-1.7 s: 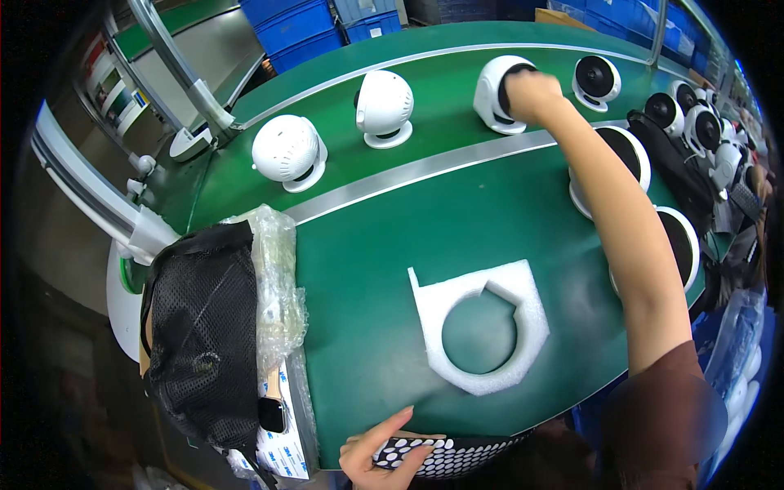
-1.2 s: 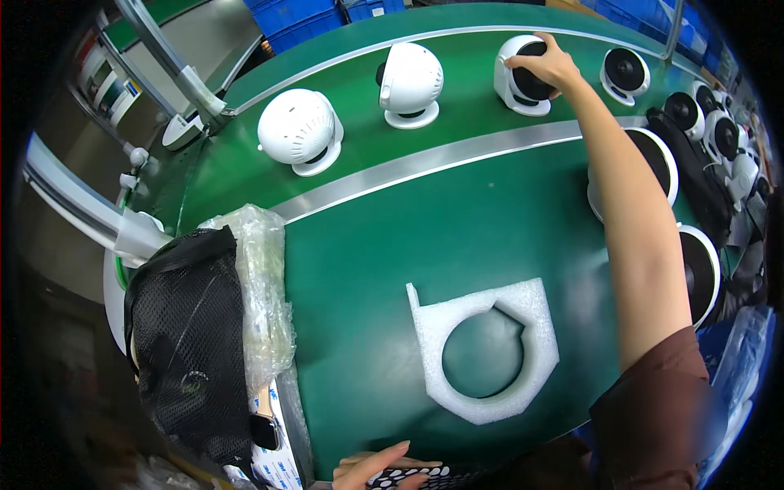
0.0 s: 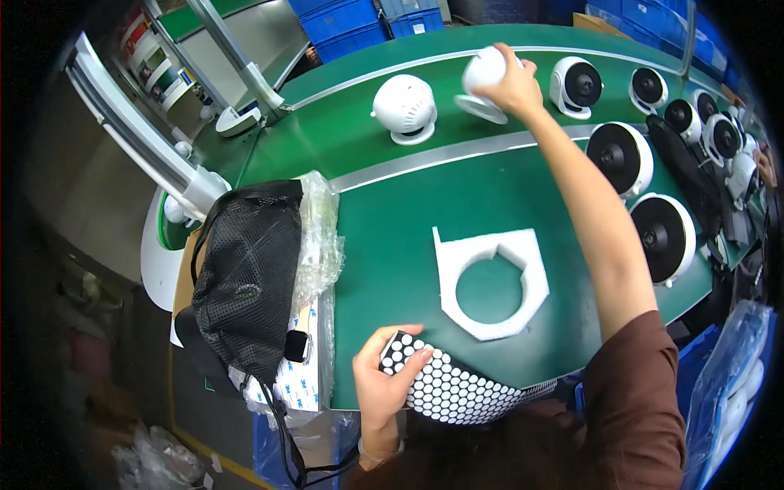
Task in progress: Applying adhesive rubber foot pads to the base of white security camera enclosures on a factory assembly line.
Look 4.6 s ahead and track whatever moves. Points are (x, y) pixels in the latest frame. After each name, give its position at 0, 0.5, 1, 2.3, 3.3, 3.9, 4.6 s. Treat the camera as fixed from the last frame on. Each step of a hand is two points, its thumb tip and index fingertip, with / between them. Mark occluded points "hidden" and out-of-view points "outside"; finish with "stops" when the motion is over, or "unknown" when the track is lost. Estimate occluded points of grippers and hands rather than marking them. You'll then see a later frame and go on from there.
white round camera enclosure: (488, 82) (487, 274) (494, 284) (502, 275) (502, 275) (502, 275) (508, 271)
sheet of round adhesive pads: (456, 390) (471, 391) (473, 385) (489, 410) (491, 412) (494, 412) (492, 392)
black round rubber foot pad: hidden hidden hidden hidden hidden (490, 386) (486, 325)
left hand: (427, 351)/(414, 329) (443, 337)/(438, 329) (445, 329)/(443, 321) (469, 386)/(469, 372) (470, 381)/(478, 381) (469, 384)/(479, 382) (482, 345)/(479, 343)
right hand: (475, 92)/(493, 46) (485, 226)/(472, 213) (498, 321)/(486, 204) (485, 396)/(493, 382) (503, 392)/(510, 386) (508, 389)/(511, 385) (507, 321)/(507, 316)

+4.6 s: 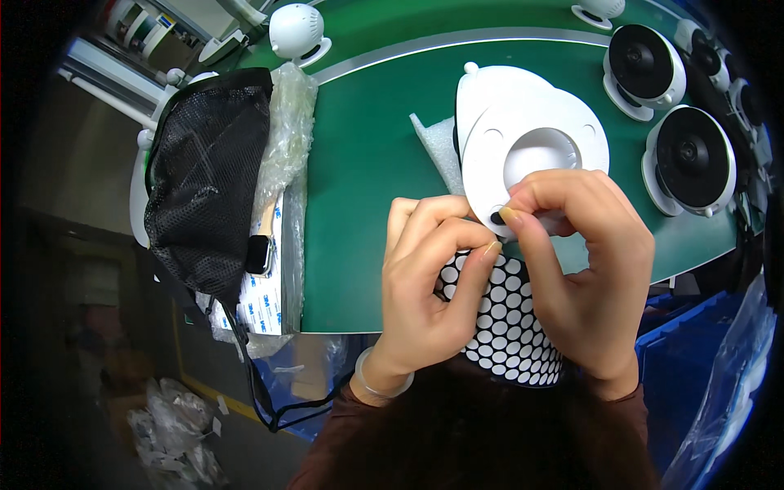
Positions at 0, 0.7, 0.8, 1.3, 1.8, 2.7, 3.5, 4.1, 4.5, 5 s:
white round camera enclosure: (529, 147) (530, 143) (529, 144) (492, 174) (493, 171) (493, 171) (493, 171) (513, 176) stops
sheet of round adhesive pads: (502, 318) (504, 321) (503, 321) (471, 344) (493, 364) (505, 368) (496, 363) (517, 340) stops
black round rubber foot pad: (499, 218) (503, 219) (501, 218) (448, 233) stops
black round rubber foot pad: hidden hidden hidden hidden hidden hidden (499, 321) (566, 232) (567, 238) (571, 237)
left hand: (491, 249)/(488, 246) (493, 251)/(494, 246) (492, 251)/(493, 246) (439, 304)/(449, 294) (473, 329)/(480, 328) (474, 333)/(484, 330) (474, 316)/(478, 314) (498, 289)/(502, 285) stops
right hand: (527, 215)/(529, 205) (527, 214)/(532, 208) (525, 214)/(530, 208) (497, 328)/(486, 310) (507, 338)/(509, 313) (513, 337)/(526, 330) (522, 328)/(526, 322) (580, 231)/(583, 228) (578, 236)/(584, 232) (581, 237)/(586, 233)

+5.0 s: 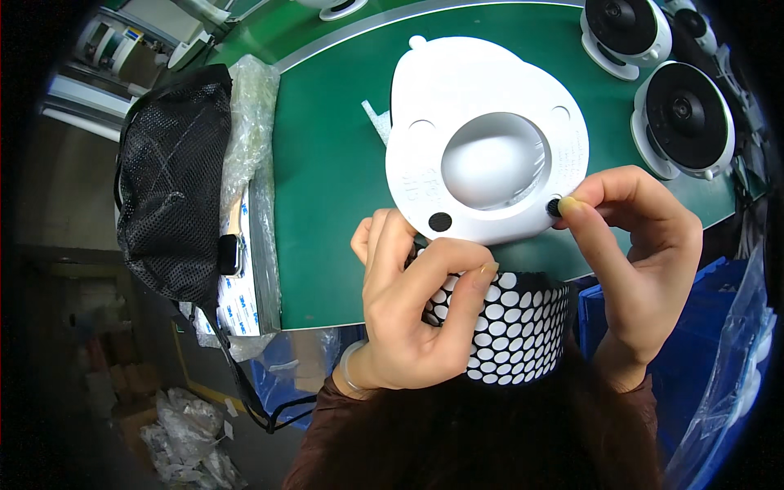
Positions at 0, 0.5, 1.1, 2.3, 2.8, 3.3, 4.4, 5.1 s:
white round camera enclosure: (485, 141) (477, 138) (471, 139) (472, 137) (473, 136) (471, 141) (465, 138) (465, 138)
sheet of round adhesive pads: (506, 327) (505, 328) (486, 346) (502, 328) (503, 322) (494, 331) (491, 365) (493, 361)
black round rubber foot pad: (555, 207) (536, 197) stops
black round rubber foot pad: hidden hidden hidden (574, 159) (543, 121) stops
left hand: (478, 273)/(482, 266) (464, 280)/(465, 270) (455, 311)/(457, 312) (433, 271)/(430, 272) (452, 262)/(450, 259) (441, 278)/(435, 273) (462, 318)/(467, 327) (463, 300)/(464, 308)
right hand: (566, 206)/(572, 202) (572, 188)/(581, 162) (507, 311)/(507, 293) (593, 152)/(593, 144) (562, 114)/(561, 113) (599, 99)/(601, 41) (511, 325)/(518, 318) (512, 316)/(524, 306)

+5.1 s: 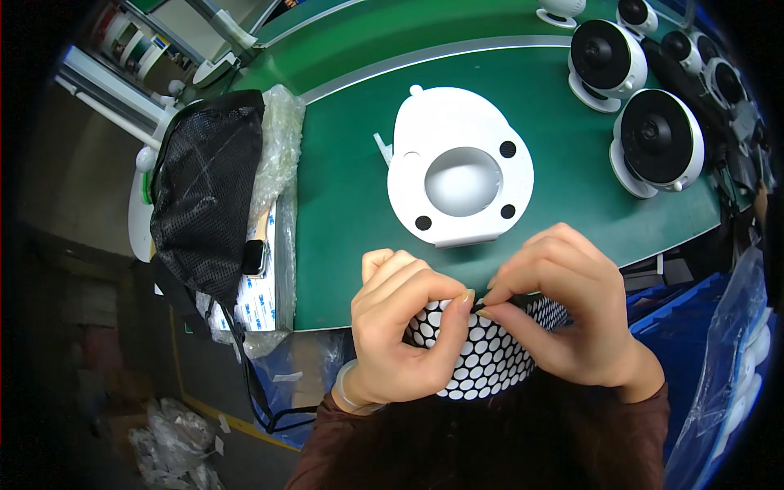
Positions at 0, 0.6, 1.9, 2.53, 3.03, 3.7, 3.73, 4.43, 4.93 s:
white round camera enclosure: (459, 167) (459, 160) (456, 168) (425, 31) (398, 8) (464, 1) stops
white round camera enclosure: hidden hidden (238, 79) (238, 79) (238, 79) (238, 79) (238, 79) (440, 136) (467, 168)
sheet of round adhesive pads: (480, 347) (489, 307) (488, 307) (465, 317) (471, 318) (470, 325) (465, 327) (474, 312) (478, 346)
black round rubber foot pad: (479, 306) (434, 163) (437, 164) hidden hidden hidden hidden hidden hidden
left hand: (456, 296)/(456, 299) (450, 242)/(445, 249) (455, 247)/(449, 248) (392, 262)/(392, 265) (406, 281)/(408, 284) (422, 294)/(420, 290) (421, 293)/(420, 288) (414, 248)/(415, 252) (412, 296)/(411, 301)
right hand: (497, 310)/(505, 296) (463, 149)/(470, 143) (464, 158)/(472, 152) outside (440, 29)/(427, 30) (319, 76)/(277, 41) (316, 77)/(277, 40) (437, 71)/(440, 84) (537, 208)/(529, 193)

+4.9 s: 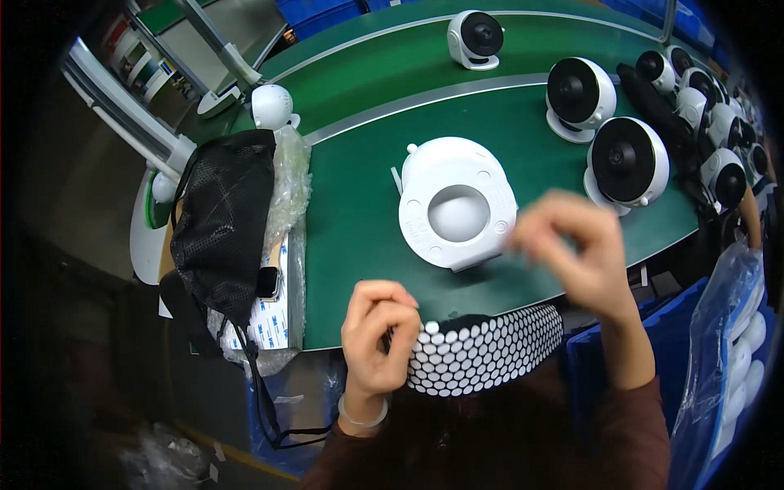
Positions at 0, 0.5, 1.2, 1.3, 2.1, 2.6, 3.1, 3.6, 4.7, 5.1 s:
white round camera enclosure: (456, 202) (456, 202) (456, 202) (456, 202) (472, 197) (475, 195) (472, 197) (471, 203) stops
sheet of round adhesive pads: (475, 353) (476, 359) (469, 359) (470, 355) (492, 330) (494, 330) (492, 330) (469, 353) (481, 352) (500, 326)
black round rubber foot pad: hidden hidden hidden (476, 318) (465, 251) (463, 247) (463, 249) (448, 254) stops
black round rubber foot pad: hidden hidden hidden hidden hidden hidden hidden hidden (483, 318) (521, 228)
left hand: (416, 311)/(416, 315) (456, 326)/(459, 325) (458, 316)/(458, 318) (456, 313)/(456, 315) (475, 286)/(477, 279) (482, 284)/(482, 280) (479, 284)/(479, 282) (436, 330)/(438, 321) (453, 316)/(460, 313) (465, 290)/(462, 285)
right hand: (520, 232)/(513, 221) (487, 334)/(484, 315) (492, 324)/(495, 313) (492, 321)/(496, 311) (487, 246)/(487, 238) (482, 241)/(486, 236) (481, 241)/(486, 236) (505, 306)/(492, 292) (503, 315)/(506, 306) (529, 225)/(532, 224)

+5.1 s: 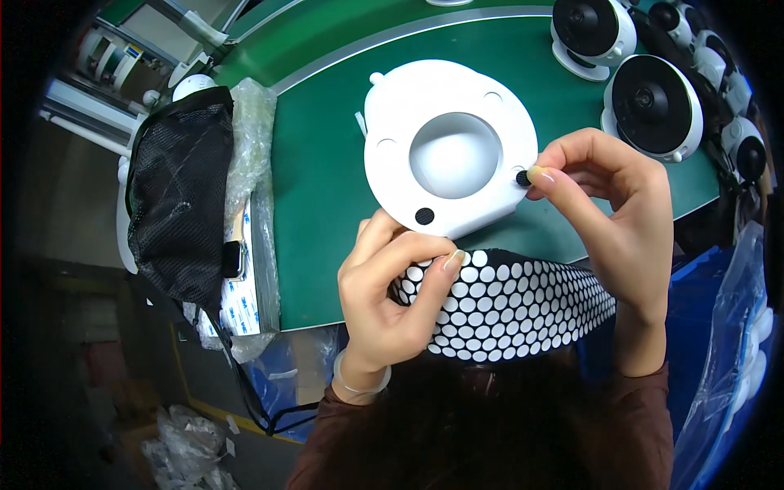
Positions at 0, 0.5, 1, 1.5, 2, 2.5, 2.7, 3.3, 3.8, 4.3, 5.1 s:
sheet of round adhesive pads: (500, 306) (498, 305) (492, 318) (485, 336) (487, 340) (477, 335) (505, 318) (505, 308) (502, 313) (468, 342) (475, 339)
black round rubber foot pad: hidden hidden hidden hidden hidden (474, 290) (545, 133) (510, 114) (497, 114) stops
left hand: (453, 259)/(449, 254) (452, 260)/(449, 252) (426, 285)/(429, 277) (447, 306)/(456, 295) (462, 291)/(467, 298) (443, 281)/(446, 281) (449, 268)/(449, 262) (458, 262)/(459, 254) (438, 268)/(436, 262) (436, 299)/(438, 290) (447, 282)/(449, 284)
right hand: (536, 174)/(539, 172) (531, 178)/(535, 174) (563, 176)/(577, 153) (493, 310)/(495, 296) (505, 305)/(508, 294) (501, 293)/(504, 281) (572, 133)/(571, 130) (520, 104)/(529, 103) (548, 78)/(539, 32) (485, 302)/(488, 293) (498, 290)/(501, 279)

